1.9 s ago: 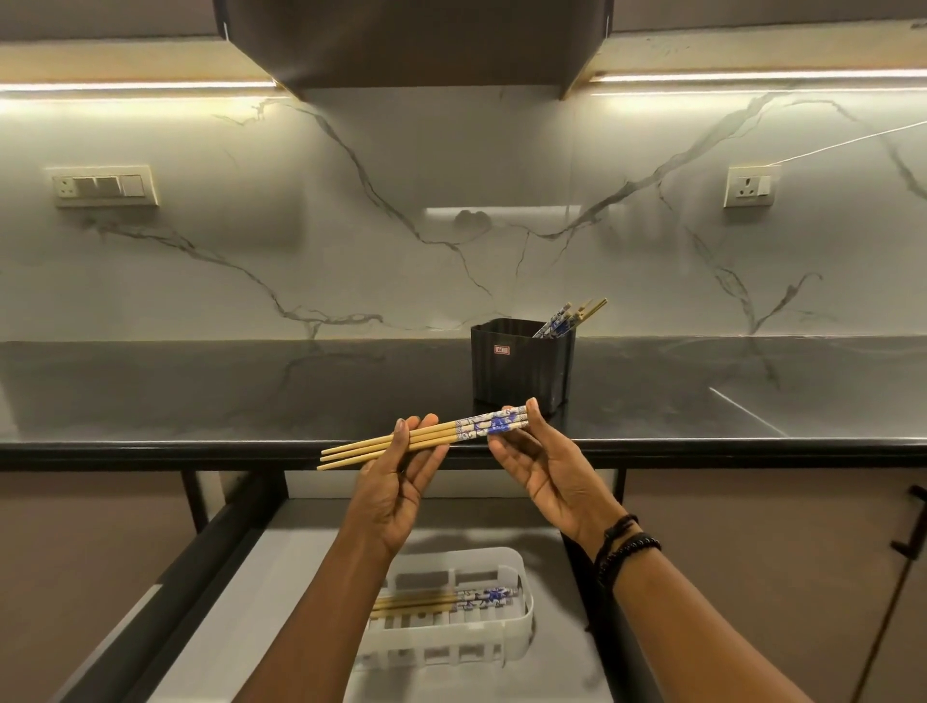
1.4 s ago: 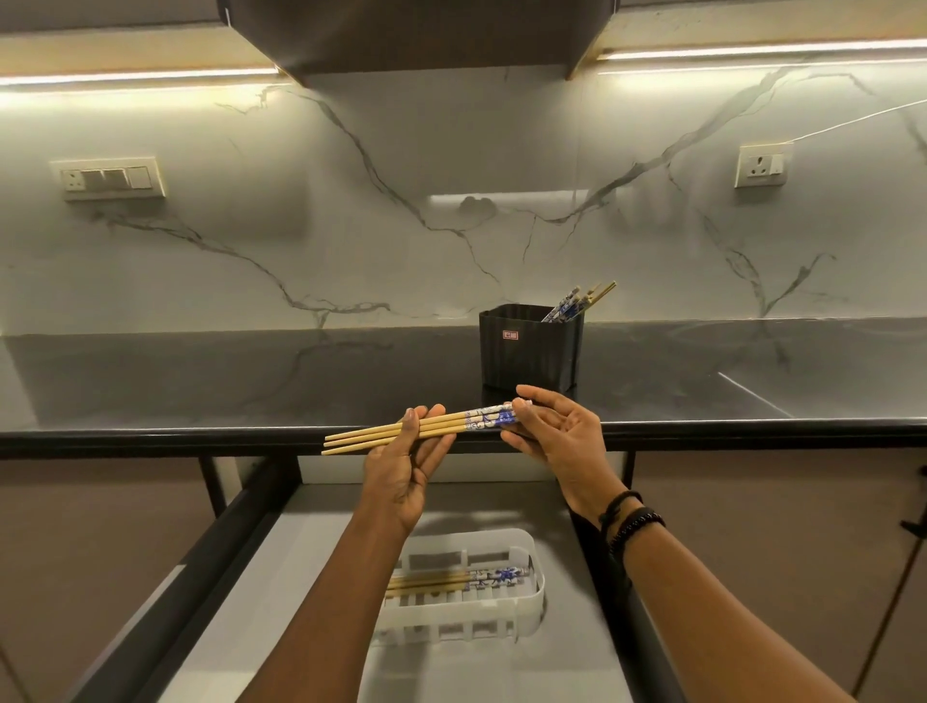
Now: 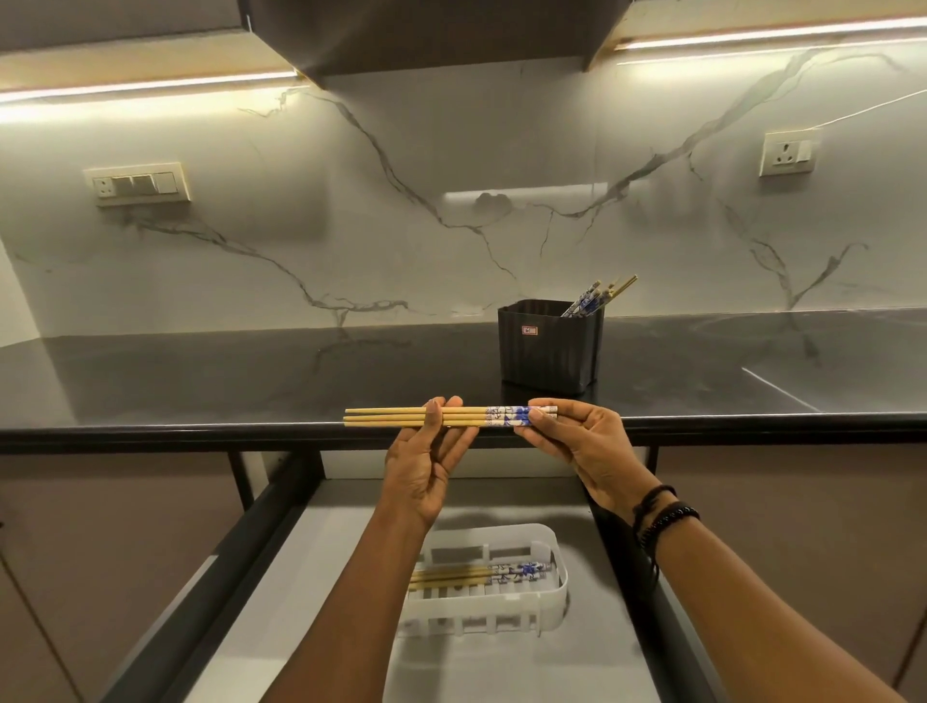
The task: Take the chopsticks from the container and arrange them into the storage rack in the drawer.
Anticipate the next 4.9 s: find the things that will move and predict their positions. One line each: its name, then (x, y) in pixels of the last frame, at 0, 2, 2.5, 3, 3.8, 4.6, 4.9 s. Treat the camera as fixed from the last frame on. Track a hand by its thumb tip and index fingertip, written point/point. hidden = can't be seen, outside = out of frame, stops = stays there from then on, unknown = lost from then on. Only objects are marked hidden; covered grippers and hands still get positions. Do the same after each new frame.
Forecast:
bunch of wooden chopsticks with blue-white ends: (449, 417) (461, 541) (468, 569) (466, 574) hidden hidden hidden
right hand: (537, 417)/(526, 407) (536, 507)/(530, 506) (521, 534)/(524, 536) (534, 541)/(524, 542) (528, 462)/(527, 458) (582, 310)/(605, 290) (581, 307)/(594, 300)

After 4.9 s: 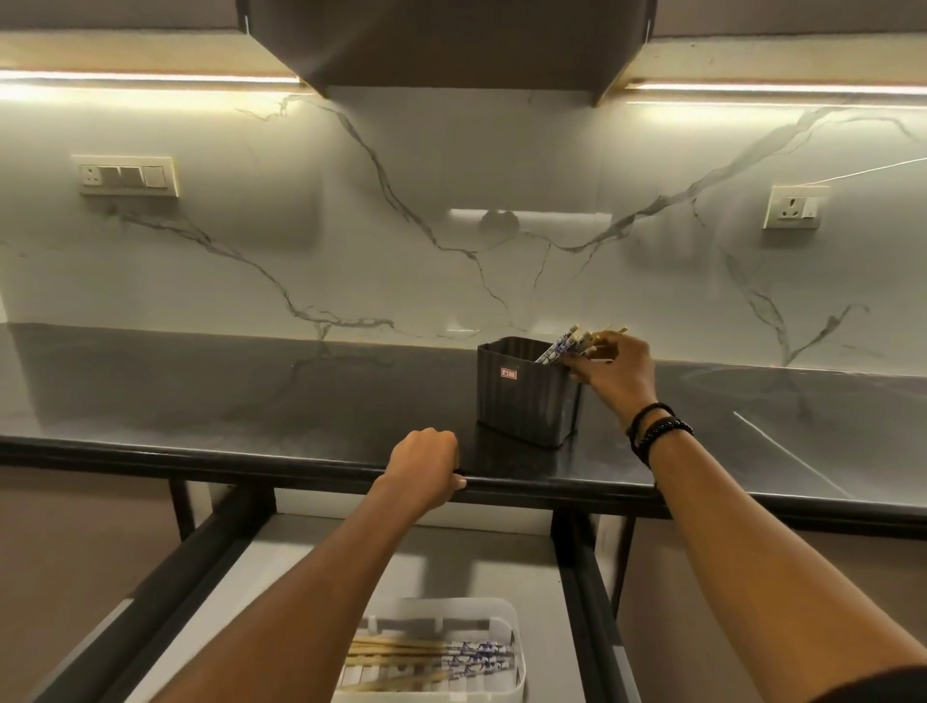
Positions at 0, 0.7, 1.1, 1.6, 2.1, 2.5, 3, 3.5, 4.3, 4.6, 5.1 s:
bunch of wooden chopsticks with blue-white ends: (577, 351) (576, 354) (580, 350) (615, 342) (632, 340) (613, 359) (490, 447) (444, 460) (443, 488) (448, 491) (448, 479)
left hand: (467, 472)/(450, 469) (466, 471)/(451, 474) (458, 471)/(451, 475) (491, 474)/(475, 452) (520, 408)/(510, 458) (504, 401)/(525, 449) (453, 439)/(486, 465) (424, 448)/(435, 451) (426, 479)/(437, 481) (422, 480)/(434, 483) (424, 475)/(437, 473)
right hand: (564, 357)/(579, 349) (589, 351)/(591, 344) (595, 333)/(596, 330) (647, 304)/(648, 301) (696, 299)/(691, 290) (683, 316)/(680, 303) (555, 436)/(553, 420) (521, 472)/(520, 457) (555, 485)/(548, 475) (572, 477)/(562, 467) (566, 481)/(554, 466)

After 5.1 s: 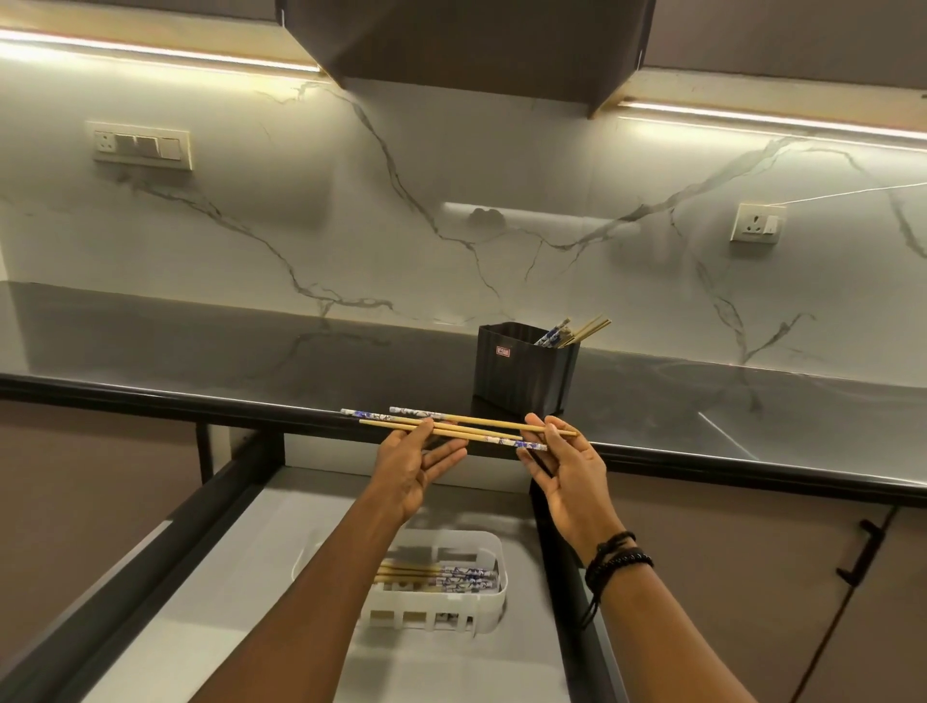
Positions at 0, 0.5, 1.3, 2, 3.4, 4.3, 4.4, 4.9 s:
bunch of wooden chopsticks with blue-white ends: (453, 428) (432, 422) (452, 437) (491, 456) (501, 446) (453, 433) (451, 432) (436, 431)
left hand: (433, 423)/(443, 424) (424, 413)/(429, 412) (416, 395)/(417, 384) (485, 454)/(497, 448) (484, 444)/(479, 442) (441, 420)/(460, 419) (440, 418)/(459, 418) (435, 418)/(452, 416)
right hand: (550, 431)/(541, 420) (520, 446)/(517, 434) (565, 437)/(569, 429) (528, 442)/(520, 432) (556, 428)/(556, 420) (560, 421)/(520, 415) (555, 422)/(520, 417) (533, 428)/(521, 425)

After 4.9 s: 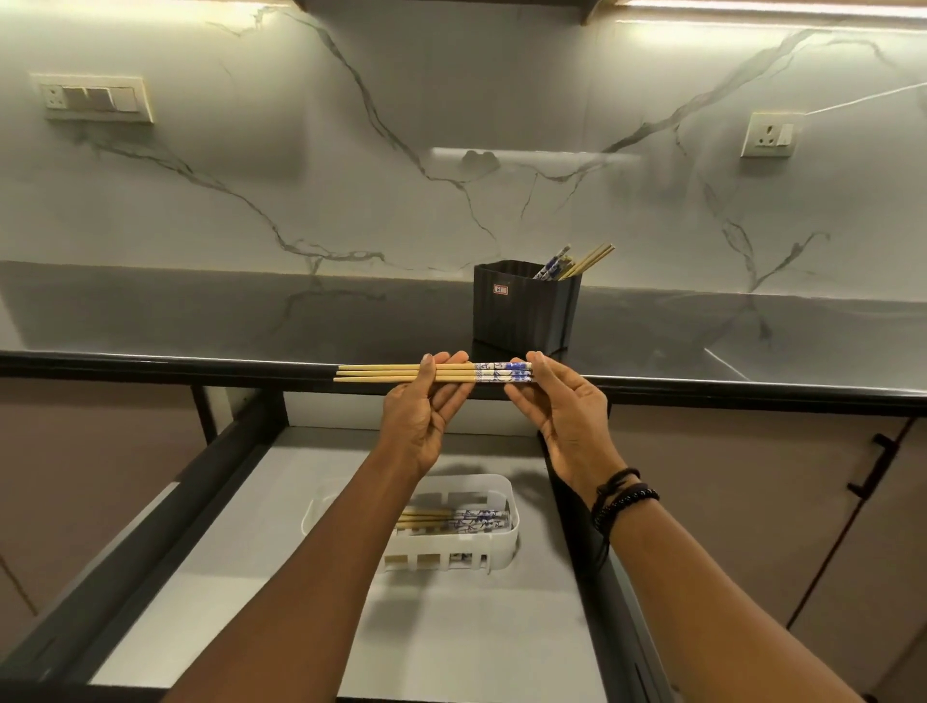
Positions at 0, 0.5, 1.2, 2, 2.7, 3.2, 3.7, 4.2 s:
bunch of wooden chopsticks with blue-white ends: (435, 373) (441, 371) (438, 371) (432, 378) (436, 450) (422, 513) (422, 521) (422, 512)
left hand: (433, 360)/(451, 357) (429, 360)/(446, 356) (426, 361)/(443, 356) (422, 364)/(439, 362) (321, 407)/(318, 418) unknown
right hand: (537, 361)/(524, 359) (551, 352)/(522, 351) (552, 348)/(526, 345) (518, 383)/(512, 373) (520, 437)/(516, 435) (493, 486)/(493, 487) (483, 512)/(479, 497) (476, 505)/(473, 493)

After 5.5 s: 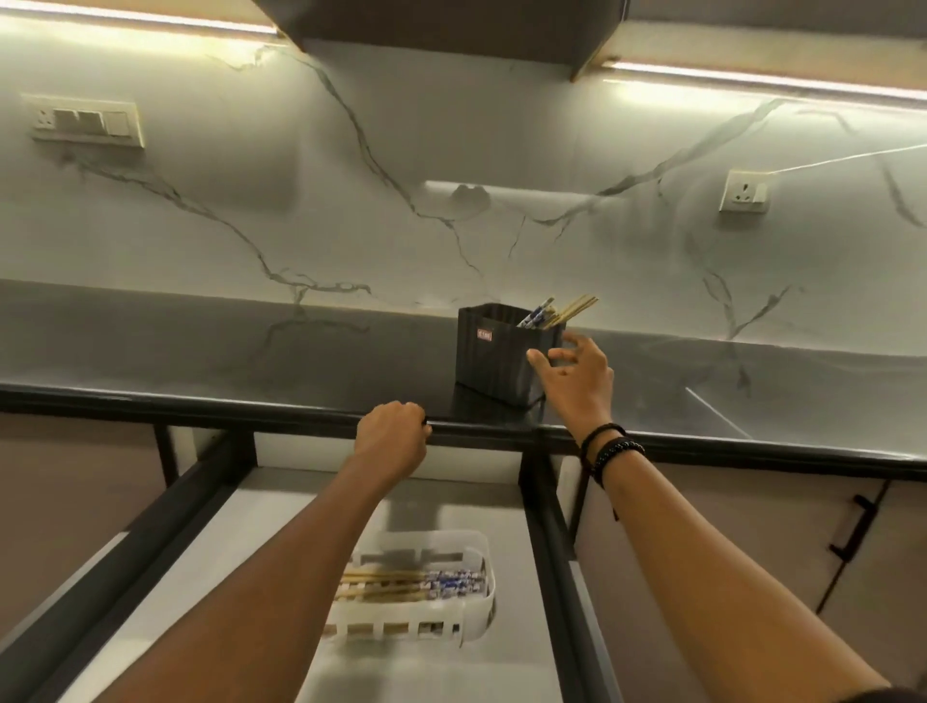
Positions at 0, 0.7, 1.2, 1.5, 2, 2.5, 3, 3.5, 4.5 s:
bunch of wooden chopsticks with blue-white ends: (566, 313) (546, 311) (554, 317) (553, 316) (551, 316) (552, 311) (564, 304) (582, 298) (503, 388)
left hand: (428, 419)/(417, 420) (436, 418)/(419, 422) (434, 420)/(419, 421) (434, 420)/(420, 422) (436, 420)/(424, 421) (434, 421)/(423, 420) (435, 434)/(422, 427) (529, 316)/(560, 359) (520, 364)/(543, 369)
right hand: (532, 349)/(561, 334) (530, 299)/(539, 301) (565, 312)/(568, 300) (569, 303)/(581, 288) (570, 299)/(562, 304) (567, 292)/(577, 287) (594, 260)/(602, 258) (611, 259)/(626, 250) (556, 426)/(545, 419)

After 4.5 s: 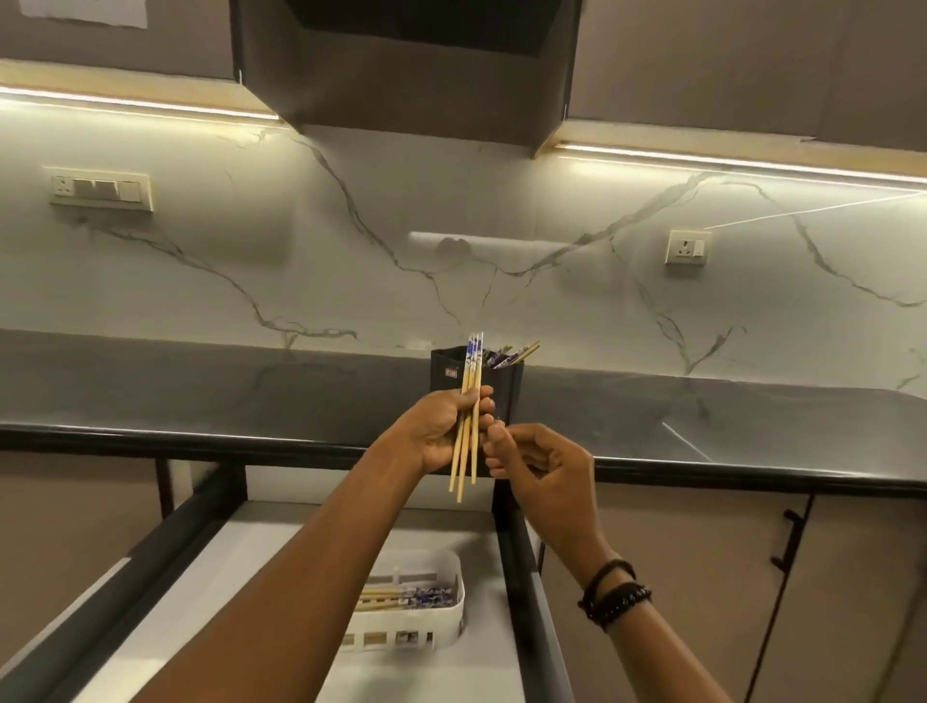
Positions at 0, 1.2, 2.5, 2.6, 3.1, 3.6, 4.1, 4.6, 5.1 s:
bunch of wooden chopsticks with blue-white ends: (468, 415) (472, 456) (394, 459) (394, 459) (388, 459) stops
left hand: (478, 393)/(498, 397) (446, 476)/(439, 474) (393, 452)/(404, 452) (394, 452)/(405, 453) (390, 450)/(403, 449) (391, 450)/(402, 449) (384, 450)/(397, 446) stops
right hand: (496, 436)/(490, 433) (480, 437)/(479, 426) (482, 435)/(449, 434) (478, 434)/(446, 436) (481, 440)/(461, 441) (464, 460)/(457, 450) (476, 441)/(453, 435) (472, 450)/(461, 435) (453, 473)/(450, 459)

